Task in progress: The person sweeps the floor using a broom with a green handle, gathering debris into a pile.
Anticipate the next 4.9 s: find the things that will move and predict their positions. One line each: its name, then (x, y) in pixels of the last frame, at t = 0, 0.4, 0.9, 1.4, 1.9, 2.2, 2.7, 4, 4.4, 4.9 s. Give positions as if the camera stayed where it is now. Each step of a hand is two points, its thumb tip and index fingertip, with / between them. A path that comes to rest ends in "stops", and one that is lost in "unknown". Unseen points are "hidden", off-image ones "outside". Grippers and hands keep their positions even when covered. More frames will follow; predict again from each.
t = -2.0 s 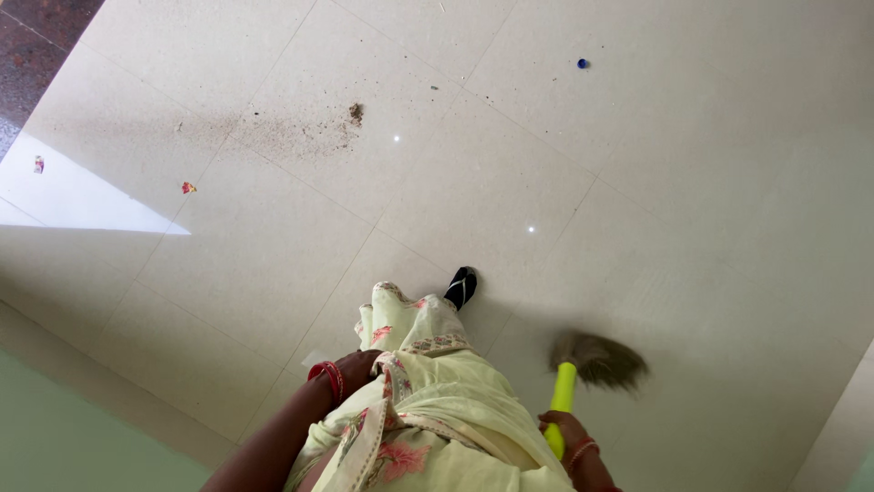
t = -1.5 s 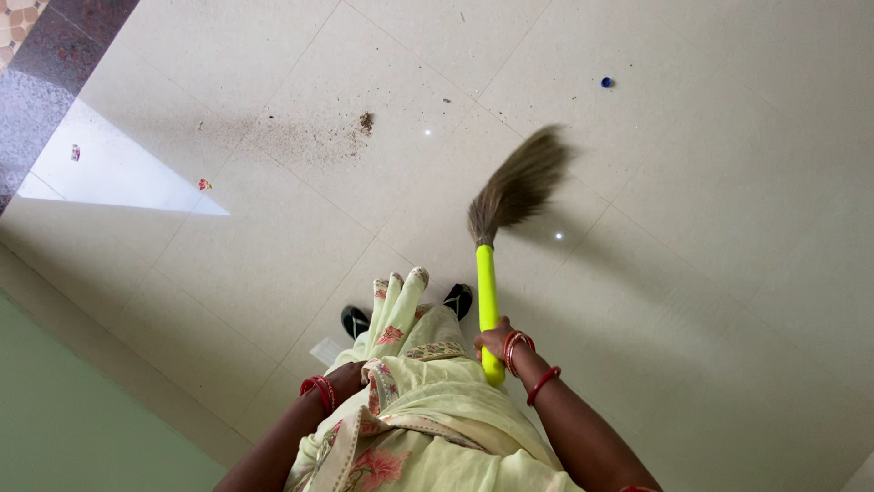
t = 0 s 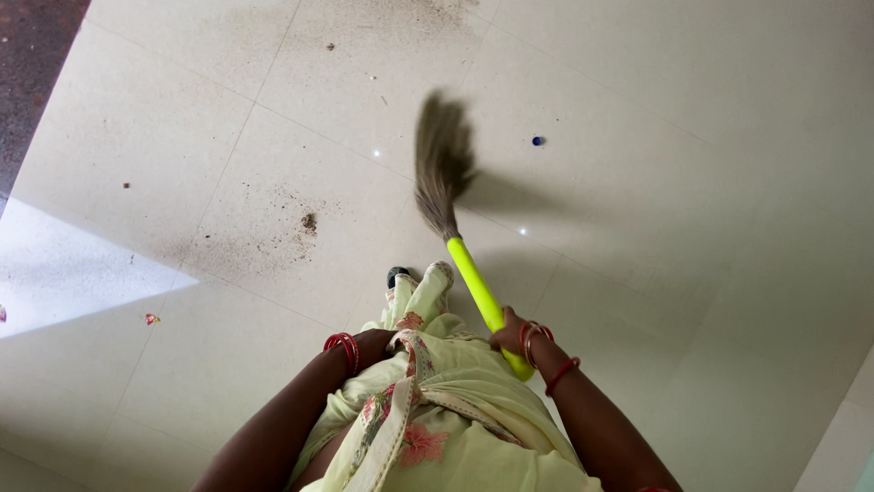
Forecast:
grass broom with green handle: (455, 245) (454, 161) (677, 210) (524, 162) (538, 68) (645, 104) (487, 58) outside outside outside
blue bottle cap: (537, 141) (537, 141) (537, 141) (456, 75) hidden hidden hidden hidden hidden hidden
left hand: (404, 359)/(412, 347) (417, 329)/(417, 322) (471, 281)/(473, 272) (477, 279)/(472, 275) (489, 234)/(488, 228) (479, 167)/(483, 157) (417, 126)/(423, 116) (471, 19)/(472, 15) (478, 17)/(471, 14) outside
right hand: (495, 345)/(501, 319) (529, 284)/(530, 252) (663, 303)/(673, 298) (589, 242)/(586, 231) (636, 196)/(631, 160) (650, 212)/(660, 199) (528, 128)/(540, 124) outside outside outside

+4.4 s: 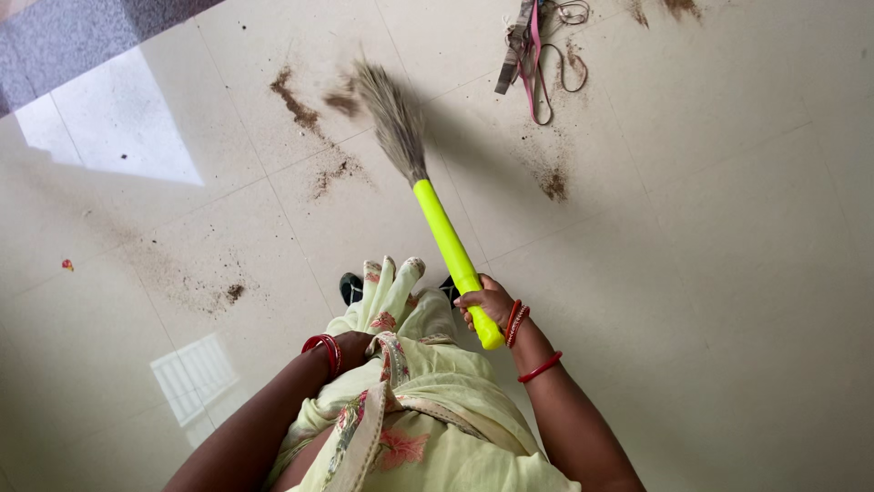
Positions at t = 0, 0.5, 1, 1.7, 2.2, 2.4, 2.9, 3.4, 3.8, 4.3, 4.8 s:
grass broom with green handle: (423, 187) (553, 263) (569, 316) (499, 38) (660, 215) (630, 200) outside (681, 51) (777, 139) outside outside
tangle of pink and grey straps: (530, 48) (530, 48) (530, 48) outside outside outside outside outside stops
left hand: (374, 355)/(382, 338) (408, 337)/(415, 328) (435, 289)/(443, 283) (413, 208)/(426, 202) (442, 182)/(452, 176) (463, 164)/(471, 156) (510, 144)/(515, 139) (545, 109)/(549, 110) (575, 76)/(584, 77) (553, 3)/(557, 7) outside
right hand: (456, 302)/(462, 288) (531, 422)/(557, 395) (539, 402)/(548, 403) (527, 175)/(537, 154) (613, 287)/(624, 294) (615, 264)/(614, 268) (626, 90)/(620, 85) (730, 198)/(739, 170) (713, 202)/(715, 218) (657, 32)/(656, 44) outside

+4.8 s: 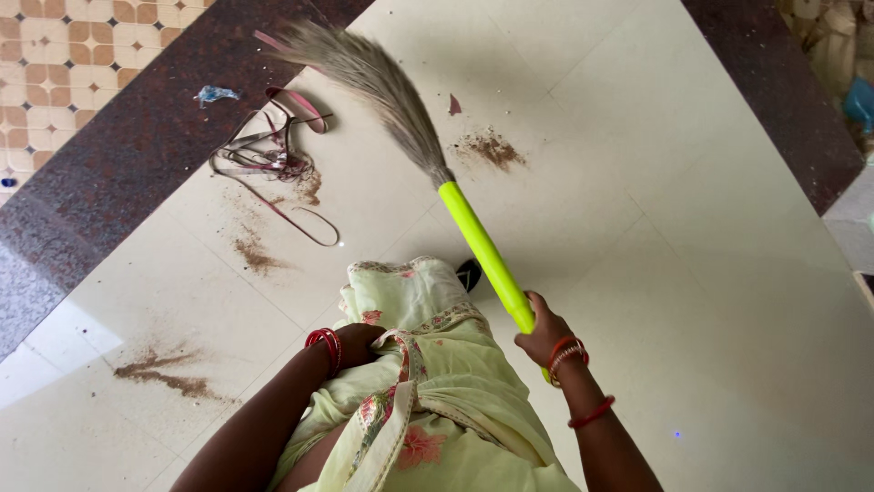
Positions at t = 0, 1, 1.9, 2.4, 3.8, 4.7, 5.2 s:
grass broom with green handle: (448, 190) (460, 202) (662, 265) (553, 207) (585, 104) (743, 60) (709, 48)
long maroon strip: (280, 45) outside stops
left hand: (380, 358)/(387, 345) (421, 326)/(425, 312) (437, 295)/(441, 287) (446, 280)/(444, 277) (517, 136)/(521, 134) (544, 85)/(538, 87) (591, 65)/(581, 68)
right hand: (520, 337)/(528, 291) (520, 298)/(516, 279) (603, 374)/(622, 363) (568, 300)/(574, 288) (605, 185)/(609, 188) (703, 167)/(710, 168) (725, 104)/(722, 115)

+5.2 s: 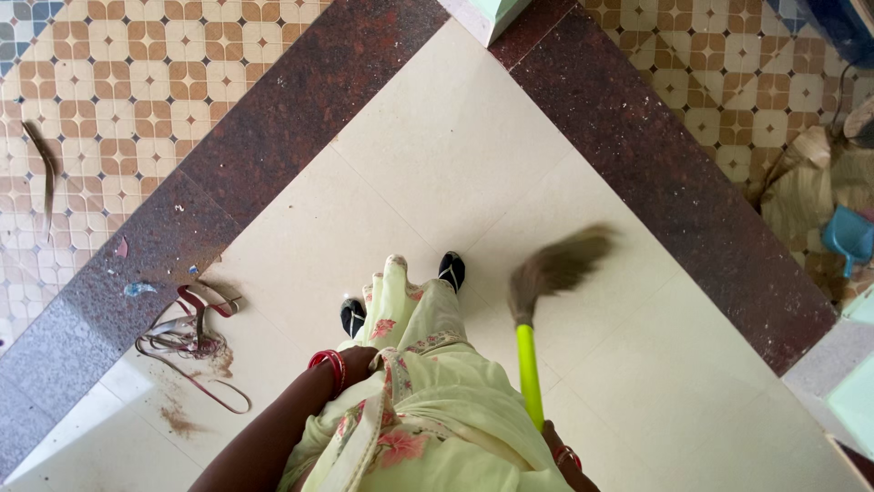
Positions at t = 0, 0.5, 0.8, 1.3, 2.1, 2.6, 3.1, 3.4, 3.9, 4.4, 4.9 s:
grass broom with green handle: (524, 329) (389, 200) (484, 207) (625, 241) (429, 189) (419, 205) (438, 255) (269, 266) (139, 200) (371, 57) (260, 143)
left hand: (379, 376)/(380, 365) (390, 378)/(387, 370) (398, 364)/(392, 356) (406, 355)/(406, 345) (402, 361)/(396, 350) (401, 359)/(396, 350) (339, 360)/(341, 354) (310, 372)/(313, 369) (271, 367)/(278, 357) (272, 316)/(279, 310) (309, 286)/(311, 292)
right hand: (518, 413)/(526, 412) (477, 292)/(477, 272) (566, 348)/(569, 312) (596, 293)/(605, 300) (480, 282)/(485, 256) (527, 312)/(523, 282) (497, 324)/(505, 317) (349, 305)/(354, 297) (261, 259)/(267, 237) (423, 138)/(431, 133) (358, 156)/(352, 144)

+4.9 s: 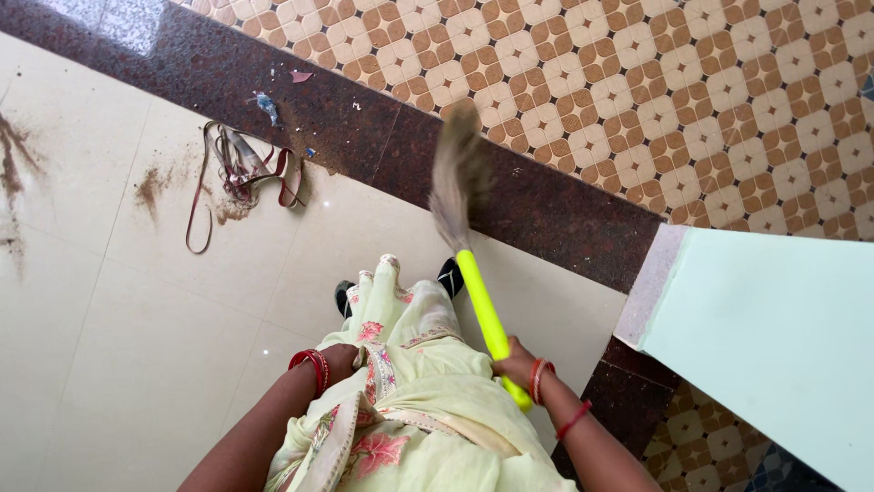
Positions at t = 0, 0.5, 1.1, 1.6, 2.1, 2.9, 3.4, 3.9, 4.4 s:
grass broom with green handle: (464, 256) (453, 203) (356, 238) (271, 159) (327, 267) (313, 41) (314, 63) (454, 258) (415, 85)
tangle of pink and grey straps: (243, 171) (243, 171) (243, 171) (243, 171) (243, 171) (161, 115) (203, 103) stops
crumpled blue wrapper: (266, 105) (266, 105) (266, 105) (266, 105) (266, 105) (202, 15) hidden hidden hidden
left hand: (361, 376)/(354, 370) (374, 376)/(369, 371) (320, 366)/(323, 360) (316, 349)/(320, 345) (386, 327)/(386, 332) (419, 305)/(424, 300) (467, 285)/(478, 275) (513, 263)/(519, 254) (489, 211)/(498, 204)
right hand: (491, 369)/(497, 346) (511, 344)/(515, 318) (416, 303)/(418, 304) (385, 269)/(383, 222) (399, 237)/(402, 218) (380, 46)/(406, 45) (436, 74)/(432, 61) (503, 174)/(493, 170) (509, 30)/(501, 15)

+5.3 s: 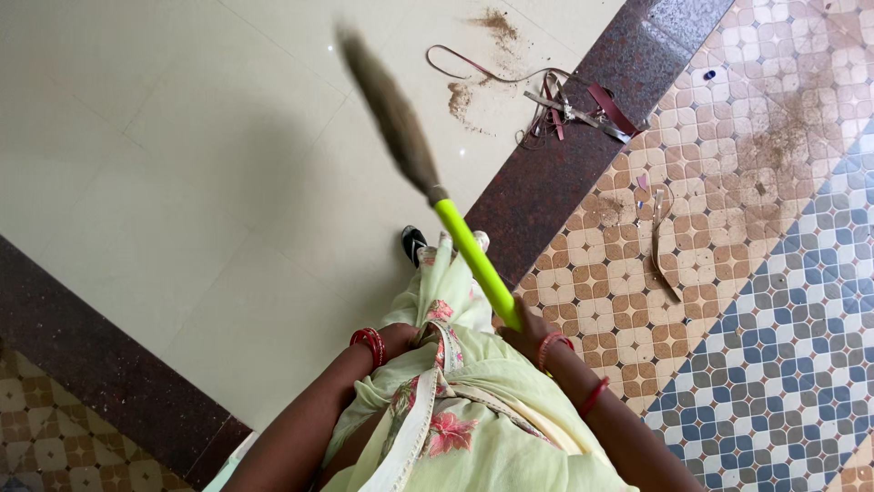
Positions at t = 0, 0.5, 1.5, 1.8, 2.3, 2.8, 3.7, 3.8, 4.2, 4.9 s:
grass broom with green handle: (444, 208) (427, 204) (610, 171) (482, 193) (567, 232) (559, 107) (500, 86) (546, 86) (712, 68) outside
tangle of pink and grey straps: (560, 105) (560, 105) (696, 153) (706, 185) stops
left hand: (421, 355)/(423, 355) (393, 297)/(392, 297) (394, 256)/(401, 255) (399, 259)/(403, 258) (391, 243)/(398, 241) (389, 242)/(395, 239) (406, 158)/(405, 168) (417, 140)/(416, 148) (419, 113)/(415, 124) (402, 88)/(399, 96)
right hand: (499, 330)/(517, 302) (479, 276)/(494, 261) (596, 275)/(599, 289) (530, 322)/(541, 307) (574, 315)/(584, 329) (544, 233)/(569, 230) (542, 155)/(555, 163) (573, 162)/(578, 180) (677, 126)/(670, 147) (487, 82)/(498, 77)

